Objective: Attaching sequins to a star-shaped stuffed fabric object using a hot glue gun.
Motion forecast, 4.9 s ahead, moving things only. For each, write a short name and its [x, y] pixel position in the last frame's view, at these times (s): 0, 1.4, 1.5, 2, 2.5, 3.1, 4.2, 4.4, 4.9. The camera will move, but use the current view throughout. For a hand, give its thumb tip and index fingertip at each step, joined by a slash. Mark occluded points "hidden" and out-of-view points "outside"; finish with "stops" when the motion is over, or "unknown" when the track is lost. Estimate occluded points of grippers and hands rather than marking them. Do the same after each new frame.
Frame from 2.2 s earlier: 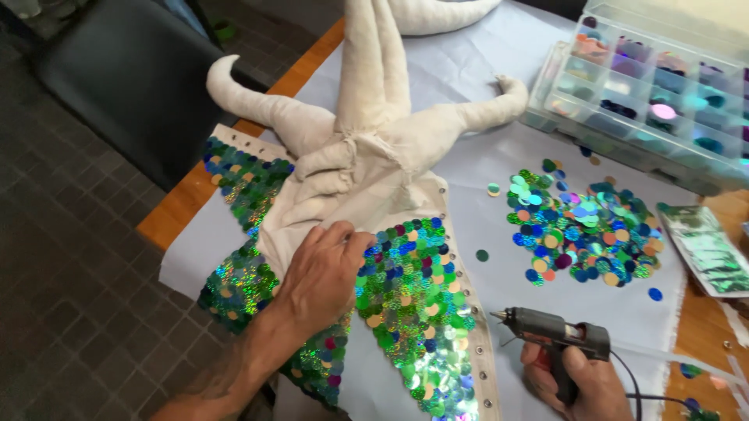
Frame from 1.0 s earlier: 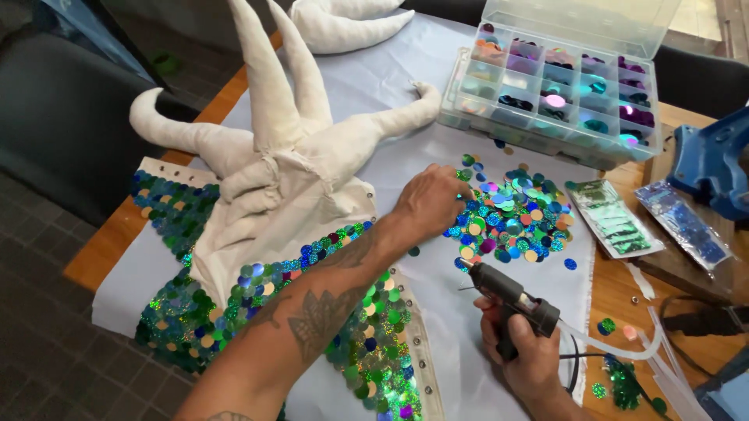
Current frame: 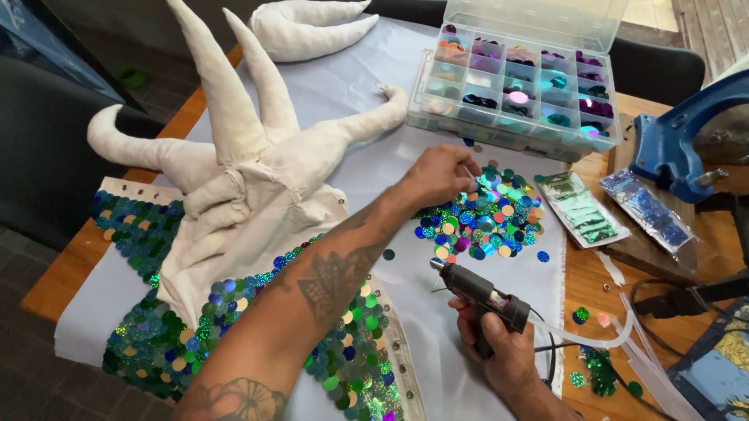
black hot glue gun: [482, 297] [435, 293] [405, 286] [302, 262] [313, 262] [310, 266] [283, 252] [282, 251] [297, 251]
dark green sequin: [474, 185] [263, 258] [255, 266] [244, 266] [243, 270] [253, 276] [236, 271] [235, 271] [246, 271]
left hand: [469, 185]/[473, 177] [260, 258]/[264, 255] [250, 268]/[253, 265] [237, 266]/[240, 265] [238, 269]/[242, 270] [250, 276]/[253, 275] [232, 270]/[235, 263] [230, 270]/[233, 262] [241, 270]/[242, 260]
right hand: [491, 319]/[459, 299] [437, 310]/[420, 301] [409, 304]/[395, 301] [300, 276]/[317, 296] [315, 275]/[328, 298] [308, 282]/[321, 300] [278, 264]/[320, 285] [276, 264]/[322, 285] [290, 264]/[324, 287]

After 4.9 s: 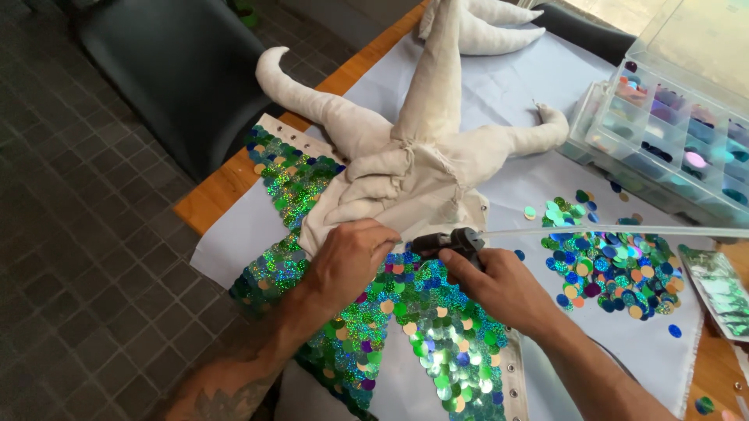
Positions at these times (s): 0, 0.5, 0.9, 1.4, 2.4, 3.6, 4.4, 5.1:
black hot glue gun: [448, 243] [466, 256] [477, 271] [482, 286] [481, 288] [517, 296] [559, 295] [626, 371]
left hand: [393, 244]/[396, 235] [392, 239]/[395, 227] [393, 239]/[394, 230] [399, 255]/[401, 247] [386, 252]/[400, 249] [370, 258]/[399, 243] [382, 234]/[389, 220] [447, 284]/[450, 282]
right hand: [445, 254]/[461, 287] [468, 266]/[466, 303] [480, 281]/[472, 317] [487, 299]/[478, 333] [487, 302]/[476, 333] [529, 310]/[493, 318] [579, 314]/[528, 309] [614, 390]/[589, 361]

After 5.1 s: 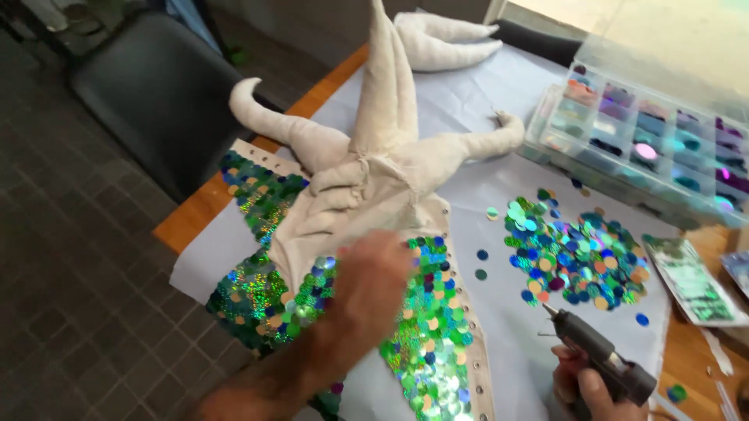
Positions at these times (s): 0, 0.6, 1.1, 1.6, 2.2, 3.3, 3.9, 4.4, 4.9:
black hot glue gun: [600, 354] [582, 349] [575, 349] [582, 354] [602, 346] [485, 301] [389, 244] [384, 239] [386, 237]
orange sequin: hidden hidden [340, 244] [343, 241] [485, 275] stops
shiny blue-green sequin: hidden hidden hidden hidden hidden [380, 240] [347, 244] stops
left hand: [405, 275]/[407, 272] [346, 249]/[341, 247] [343, 245]/[332, 243] [344, 242]/[343, 240] [515, 248]/[513, 244] [376, 235]/[378, 229] [344, 243]/[342, 240] stops
right hand: [588, 373]/[566, 348] [569, 364]/[558, 340] [561, 366]/[549, 342] [569, 369]/[564, 342] [582, 356]/[566, 337] [487, 318]/[478, 326] [386, 254]/[418, 285] [379, 247]/[414, 277] [381, 248]/[408, 277]

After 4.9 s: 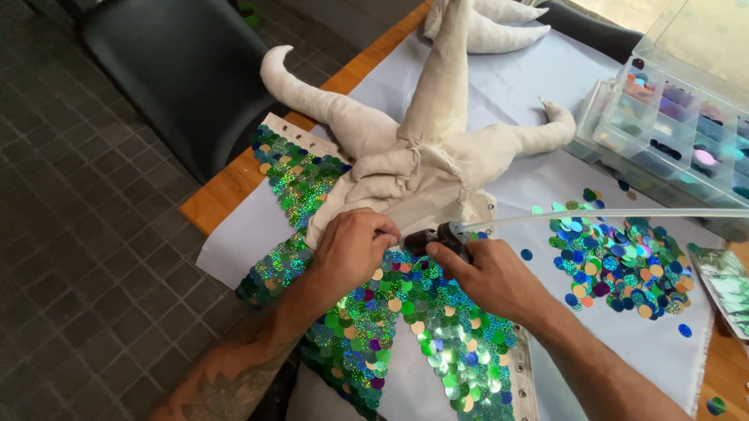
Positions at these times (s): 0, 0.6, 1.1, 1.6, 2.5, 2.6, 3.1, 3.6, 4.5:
black hot glue gun: [437, 239] [480, 267] [481, 273] [484, 275] [540, 295] [540, 301] [546, 320] [534, 325] [578, 308]
left hand: [392, 238]/[393, 235] [386, 237]/[382, 221] [388, 239]/[378, 219] [393, 241]/[388, 218] [378, 262]/[398, 249] [380, 263]/[400, 248] [378, 263]/[396, 248] [379, 257]/[399, 248] [546, 216]/[566, 205]
right hand: [433, 250]/[456, 281] [486, 276]/[475, 313] [490, 283]/[476, 318] [490, 285]/[477, 321] [550, 309]/[516, 317] [551, 314]/[521, 315] [556, 335]/[525, 323] [548, 341]/[523, 323] [571, 326]/[544, 306]

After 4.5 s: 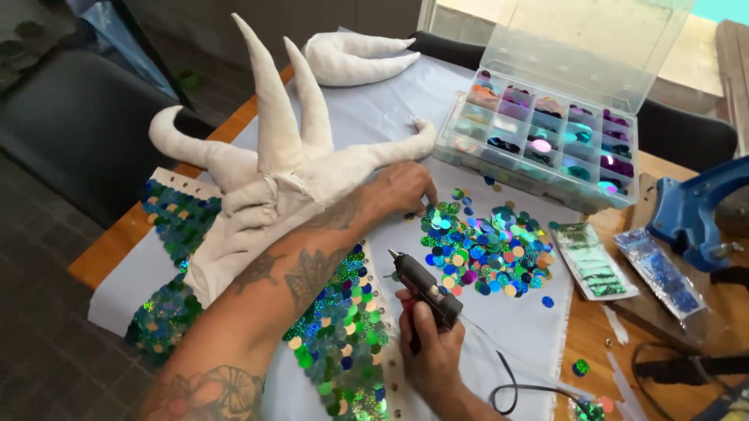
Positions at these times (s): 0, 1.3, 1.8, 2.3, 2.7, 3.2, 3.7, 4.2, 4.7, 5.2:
black hot glue gun: [428, 290] [290, 258] [283, 253] [283, 255] [296, 251] [326, 267] [337, 274] [335, 279] [351, 275] [383, 284]
teal sequin: [432, 207] [238, 269] [237, 261] [240, 263] [251, 265] [261, 269] [264, 266] [264, 267] hidden hidden
left hand: [418, 214]/[435, 201] [234, 263]/[235, 261] [231, 262]/[234, 257] [236, 264]/[240, 253] [245, 264]/[248, 257] [253, 271]/[254, 254] [256, 266]/[262, 261] [256, 264]/[260, 254] [250, 266]/[248, 257] [237, 290]/[257, 270]
right hand: [420, 307]/[404, 294] [286, 267]/[310, 288] [278, 261]/[310, 284] [276, 265]/[311, 283] [291, 261]/[317, 292] [323, 277]/[330, 311] [337, 283]/[340, 318] [334, 289]/[340, 324] [356, 283]/[342, 311] [393, 293]/[372, 320]

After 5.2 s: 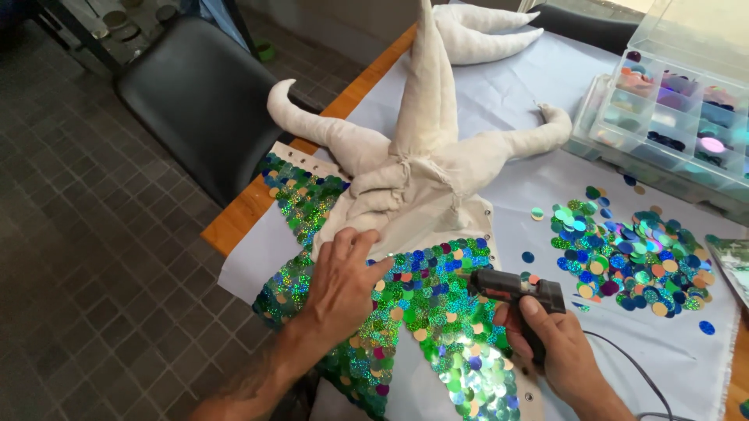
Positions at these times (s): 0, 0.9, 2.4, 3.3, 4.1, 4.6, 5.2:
black hot glue gun: [517, 289] [523, 287] [507, 293] [507, 295] [733, 278] [721, 276] [625, 273]
green sequin: hidden hidden hidden hidden [568, 216] [567, 215] [538, 222]
left hand: [371, 278]/[393, 260] [363, 250]/[347, 239] [361, 264]/[372, 256] [380, 279]/[394, 272] [560, 220]/[570, 209] [558, 217]/[565, 209] [533, 228]/[531, 224]
right hand: [532, 301]/[500, 325] [523, 305]/[501, 309] [506, 311]/[489, 318] [505, 315]/[487, 319] [714, 289]/[675, 282] [699, 287]/[663, 282] [609, 289]/[586, 285]

